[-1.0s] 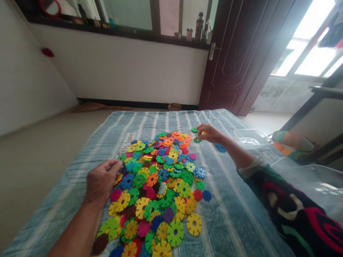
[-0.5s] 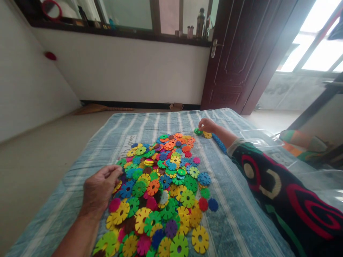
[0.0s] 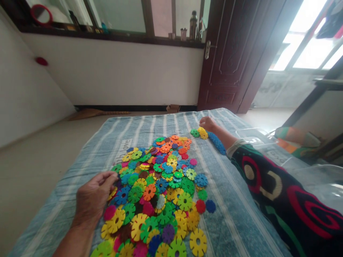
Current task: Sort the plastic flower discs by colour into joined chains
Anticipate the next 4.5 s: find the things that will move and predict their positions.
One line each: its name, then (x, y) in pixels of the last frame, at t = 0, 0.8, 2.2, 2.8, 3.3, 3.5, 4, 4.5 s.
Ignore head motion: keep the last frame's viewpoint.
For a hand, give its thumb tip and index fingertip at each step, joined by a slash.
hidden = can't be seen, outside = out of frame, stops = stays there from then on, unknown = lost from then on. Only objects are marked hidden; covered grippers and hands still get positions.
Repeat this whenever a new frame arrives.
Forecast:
right hand: (201, 125)/(199, 125) (201, 137)/(205, 134) (216, 129)/(215, 130) (207, 170)/(202, 169) (203, 178)/(202, 180) stops

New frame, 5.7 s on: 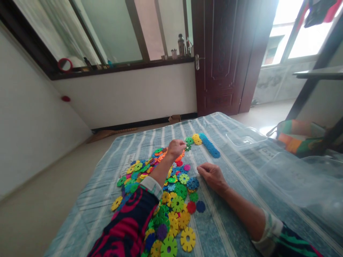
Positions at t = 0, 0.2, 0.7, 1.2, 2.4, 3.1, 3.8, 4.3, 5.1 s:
green flower disc: hidden hidden hidden (181, 190) (183, 193) (188, 146) (190, 142) stops
left hand: (184, 147)/(186, 148) (189, 141)/(188, 140) (190, 139)/(187, 137) (185, 147)/(185, 148) (178, 196)/(182, 192) (186, 146)/(187, 145) (189, 138)/(187, 137) (175, 160)/(175, 161) (167, 173)/(169, 171)

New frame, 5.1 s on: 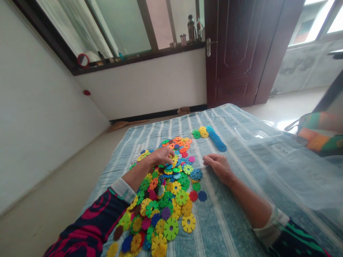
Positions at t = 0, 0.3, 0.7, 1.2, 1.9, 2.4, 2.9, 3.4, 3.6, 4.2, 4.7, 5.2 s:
yellow flower disc: (174, 160) (174, 162) (173, 164) (168, 164) (202, 133) stops
left hand: (171, 163)/(174, 161) (170, 165)/(173, 163) (169, 167)/(174, 163) (165, 163)/(163, 162) (199, 135)/(201, 135) (201, 132)/(202, 130) (202, 139)/(202, 138) (198, 137)/(198, 136) (186, 142)/(186, 142) (173, 160)/(174, 158) (170, 175)/(171, 175) (169, 172)/(167, 173)

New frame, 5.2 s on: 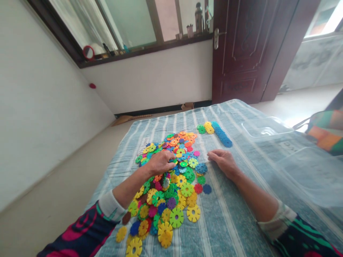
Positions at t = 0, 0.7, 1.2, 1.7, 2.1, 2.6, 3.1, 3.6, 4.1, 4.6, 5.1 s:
yellow flower disc: hidden hidden (171, 159) (177, 146) (206, 131) (210, 128) (211, 129) (211, 129) (211, 129) (211, 129) hidden
yellow flower disc: hidden hidden hidden hidden hidden hidden (173, 157) (173, 157) (173, 157) (173, 151) (208, 133)
left hand: (173, 164)/(172, 165) (171, 159)/(172, 156) (170, 160)/(170, 156) (175, 147)/(173, 146) (201, 133)/(203, 131) (205, 128)/(208, 128) (189, 139)/(190, 141) (170, 159)/(171, 157) (169, 158)/(171, 154) (172, 152)/(171, 152) (206, 132)/(209, 131)

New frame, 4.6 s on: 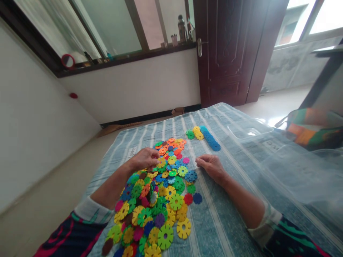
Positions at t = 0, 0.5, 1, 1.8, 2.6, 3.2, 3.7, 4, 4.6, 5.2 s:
yellow flower disc: (161, 163) (197, 139) (200, 135) (201, 137) (201, 137) (201, 137) (201, 137) hidden hidden hidden
yellow flower disc: hidden hidden hidden (171, 192) (172, 192) (170, 181) (197, 142) (200, 137) stops
left hand: (160, 163)/(159, 163) (196, 139)/(198, 137) (197, 136)/(199, 135) (176, 163)/(175, 167) (168, 197)/(172, 192) (169, 180)/(164, 179) (196, 142)/(196, 142) (199, 138)/(200, 137) (191, 140)/(191, 141) (170, 215)/(168, 211)

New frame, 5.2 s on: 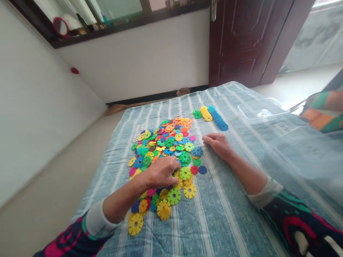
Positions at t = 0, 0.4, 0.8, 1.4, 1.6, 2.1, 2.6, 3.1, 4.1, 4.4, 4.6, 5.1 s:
yellow flower disc: (177, 179) (177, 178) (172, 161) (174, 140) (188, 128) (206, 117) (208, 118) (208, 118) (208, 118) hidden hidden hidden
yellow flower disc: hidden hidden hidden (174, 158) (174, 158) (174, 158) (174, 158) (175, 160) (204, 121) (206, 118) (207, 118) (209, 118)
left hand: (175, 180)/(173, 177) (175, 176)/(171, 173) (173, 158)/(168, 158) (174, 138)/(169, 140) (188, 126)/(185, 128) (204, 116)/(205, 117) (200, 118)/(202, 119) (175, 159)/(173, 158) (202, 121)/(202, 122) (206, 118)/(206, 118) (204, 117)/(205, 116) (188, 136)/(187, 138)

